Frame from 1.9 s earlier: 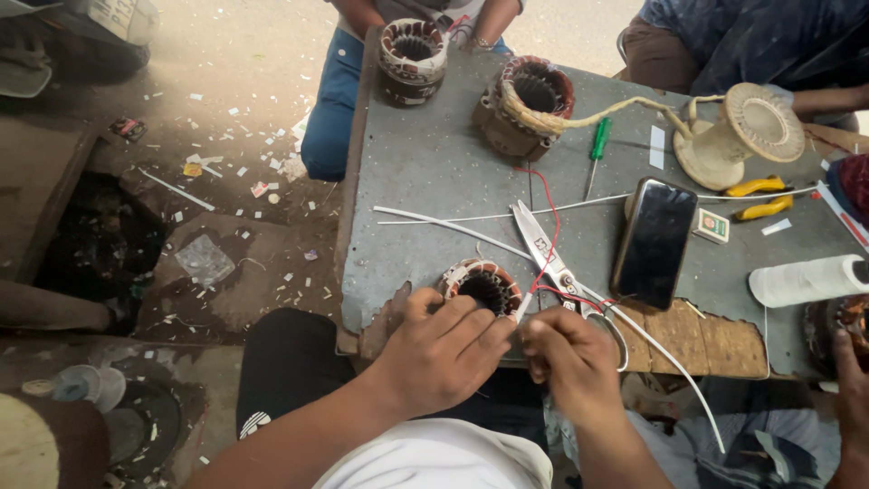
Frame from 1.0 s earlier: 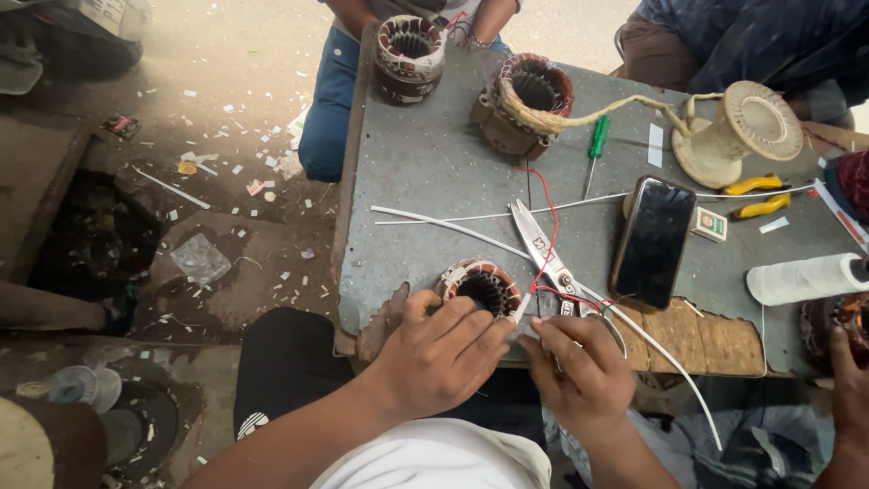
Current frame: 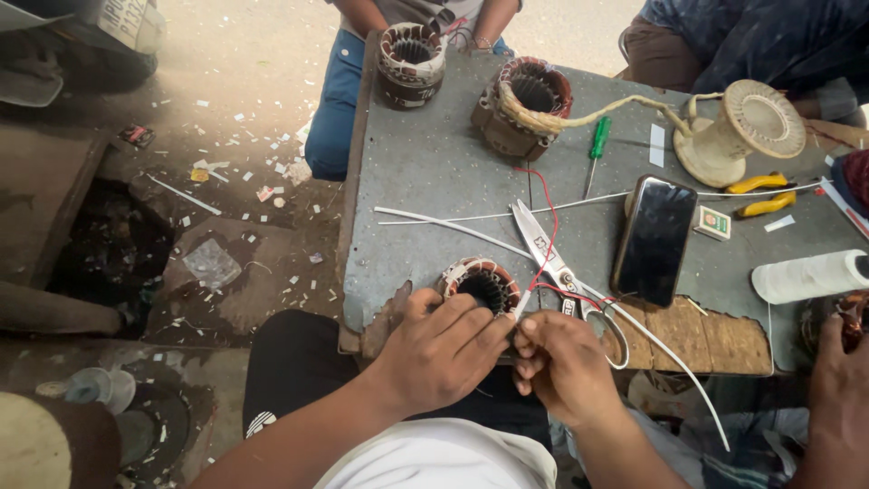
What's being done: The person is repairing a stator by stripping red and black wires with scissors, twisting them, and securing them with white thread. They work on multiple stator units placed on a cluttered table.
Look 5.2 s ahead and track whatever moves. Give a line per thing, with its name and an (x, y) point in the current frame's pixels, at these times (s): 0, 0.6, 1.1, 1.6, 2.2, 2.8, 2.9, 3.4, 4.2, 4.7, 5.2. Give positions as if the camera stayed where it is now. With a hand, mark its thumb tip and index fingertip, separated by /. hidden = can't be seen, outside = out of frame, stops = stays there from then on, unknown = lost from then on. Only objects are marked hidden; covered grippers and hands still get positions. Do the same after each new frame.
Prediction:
left hand: (499, 347)/(506, 319) (498, 347)/(506, 319) (500, 348)/(507, 318) (500, 349)/(507, 320) (501, 349)/(505, 319) (498, 347)/(503, 318) (498, 346)/(502, 319) (493, 406)/(510, 384) (453, 378)/(449, 381) (474, 406)/(470, 397) (459, 388)/(460, 387)
right hand: (517, 337)/(524, 321) (516, 332)/(518, 319) (528, 327)/(528, 331) (528, 340)/(542, 328) (549, 342)/(541, 354) (521, 345)/(531, 339) (540, 353)/(549, 351) (524, 397)/(530, 394) (516, 390)/(524, 385) (485, 406)/(489, 397) (540, 400)/(543, 399)

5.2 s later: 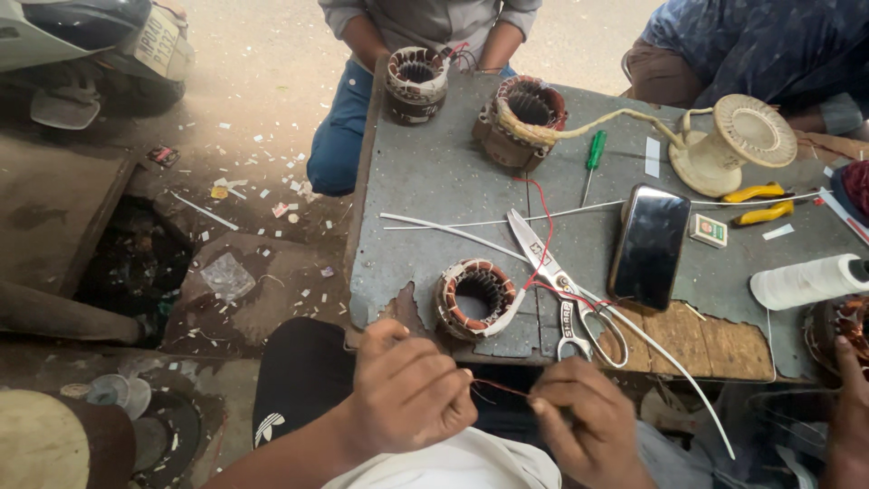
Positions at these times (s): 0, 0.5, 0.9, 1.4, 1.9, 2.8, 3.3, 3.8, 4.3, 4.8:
small stator with copper windings and red and black leads: (477, 300) (474, 286) (464, 269) (478, 284) stops
large steel scissors: (562, 283) (562, 283) (562, 283) (562, 283) (598, 322) (621, 337) (604, 330) (641, 352) (606, 349) (593, 341)
left hand: (461, 377)/(461, 374) (497, 327)/(480, 295) (439, 311)/(445, 287) (527, 319)/(524, 307) (560, 238)/(576, 224) (595, 323)/(600, 299) (585, 307)/(589, 286) (561, 279)/(566, 246) (570, 303)/(570, 294) (568, 305)/(566, 291)
right hand: (541, 397)/(544, 395) (540, 334)/(525, 307) (554, 311)/(553, 301) (590, 345)/(609, 319) (585, 374)/(601, 369) (577, 352)/(608, 346) (572, 341)/(597, 355) (560, 381)/(601, 361) (556, 372)/(591, 359) (539, 377)/(580, 363)

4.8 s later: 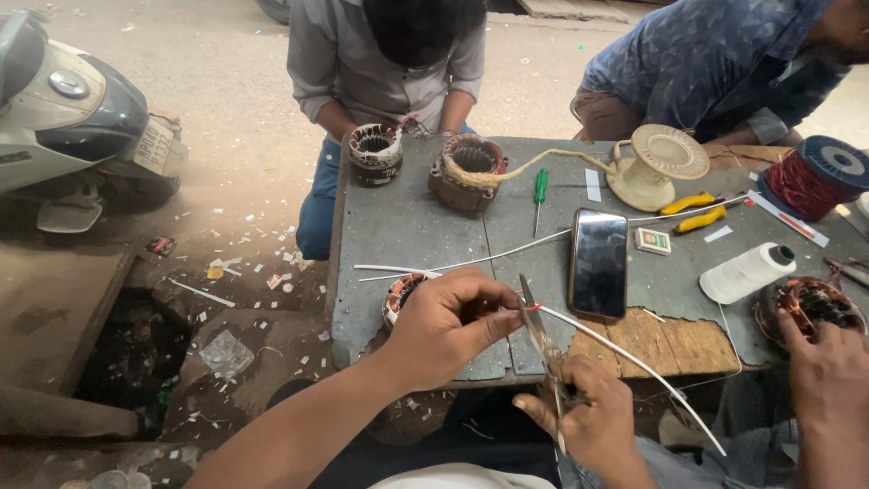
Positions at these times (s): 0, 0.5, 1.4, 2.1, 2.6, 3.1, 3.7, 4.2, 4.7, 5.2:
large steel scissors: (550, 359) (551, 361) (564, 366) (554, 365) (555, 352) (524, 314) (520, 308) stops
left hand: (515, 324)/(515, 313) (509, 326)/(509, 315) (510, 320)/(513, 304) (506, 339)/(509, 323) (488, 331)/(488, 329) (450, 444)/(449, 426) (453, 430)/(459, 411) (360, 376)/(355, 356) (273, 312)/(261, 279) (430, 365)/(430, 318)
right hand: (516, 404)/(552, 386) (529, 384)/(559, 381) (522, 411)/(571, 376) (547, 382)/(569, 381) (539, 386)/(561, 388) (533, 382)/(541, 338) (457, 438)/(451, 422) (481, 409)/(473, 415) (577, 401)/(566, 386) (628, 394)/(628, 365)

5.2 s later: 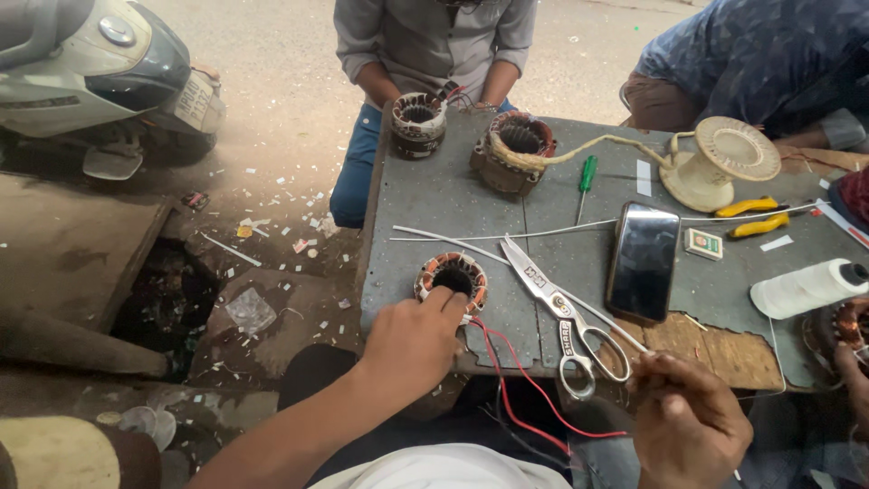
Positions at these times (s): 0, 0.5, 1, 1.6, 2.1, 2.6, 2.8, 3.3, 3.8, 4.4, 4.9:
small stator with copper windings and red and black leads: (452, 287) (438, 274) (442, 300) (403, 177) (411, 171) (414, 171) stops
small stator with white binding and red and black leads: (417, 125) (417, 125) (417, 125) (417, 125) (417, 125) (417, 125) (417, 125) (425, 116) (447, 88) (463, 292) (456, 288)
left hand: (458, 348)/(462, 300) (394, 304)/(409, 276) (395, 333)/(422, 289) (387, 213)/(402, 191) (378, 183)/(396, 171) (409, 214)/(406, 189) (398, 205)/(405, 182) (442, 138)/(428, 124) (440, 96)/(427, 79) (449, 346)/(454, 320) (457, 341)/(472, 293)
right hand: (668, 398)/(670, 369) (634, 374)/(634, 361) (565, 373)/(565, 361) (481, 350)/(490, 341) (480, 349)/(489, 342) (478, 350)/(488, 341) (477, 352)/(486, 344) (478, 354)/(488, 345) (482, 355)/(491, 344) (481, 361)/(493, 296) (570, 337)/(568, 322)

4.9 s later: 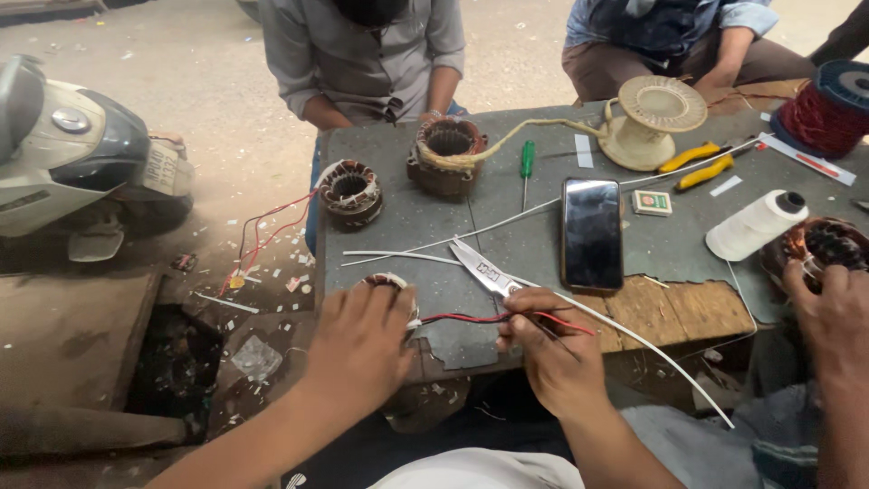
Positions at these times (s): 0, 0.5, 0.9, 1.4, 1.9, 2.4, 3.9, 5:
large steel scissors: (511, 289) (513, 309) (571, 364) (567, 365) (573, 357) (588, 349) (559, 366) (559, 363)
left hand: (411, 352)/(415, 303) (536, 323)/(545, 312) (539, 320)/(543, 306) (549, 330)/(548, 316) (542, 332)/(540, 315) (541, 343)/(537, 307) (514, 322)/(516, 312) (532, 338)/(530, 330)
right hand: (520, 323)/(516, 309) (541, 372)/(549, 340) (557, 391)/(577, 388) (529, 427)/(565, 382) (540, 395)/(567, 381) (544, 415)/(572, 387) (526, 406)/(558, 394) (523, 414)/(553, 390)

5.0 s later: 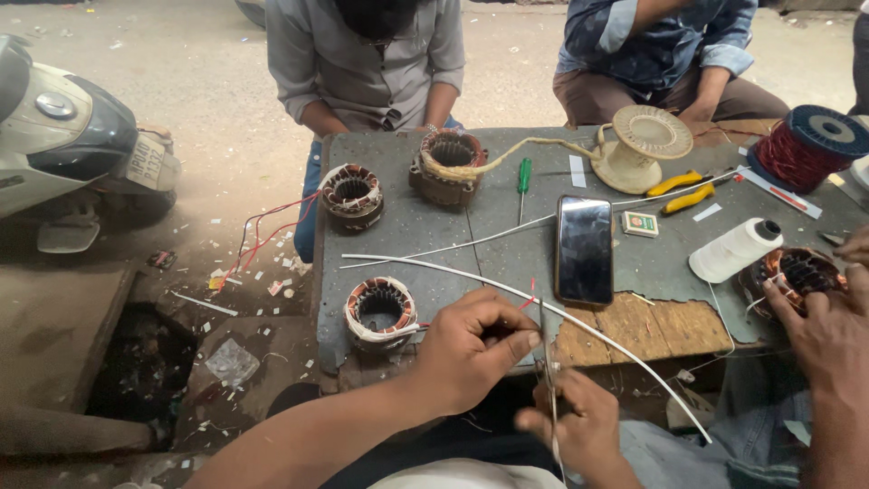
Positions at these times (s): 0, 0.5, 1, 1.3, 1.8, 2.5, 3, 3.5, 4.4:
large steel scissors: (549, 369) (552, 370) (588, 357) (571, 373) (565, 375) (558, 375) (605, 342) (598, 313) (549, 306)
left hand: (531, 341)/(529, 333) (527, 347)/(530, 337) (518, 349)/(518, 320) (514, 325)/(523, 316) (517, 333)/(518, 315) (509, 349)/(511, 340) (534, 385)/(532, 376) (511, 447)/(527, 432) (357, 353)/(368, 331)
right hand: (514, 416)/(543, 394) (523, 396)/(561, 379) (534, 406)/(561, 382) (529, 413)/(567, 395) (527, 414)/(567, 387) (533, 407)/(562, 394) (566, 384)/(577, 381) (569, 366)/(580, 366) (566, 361)/(581, 339)

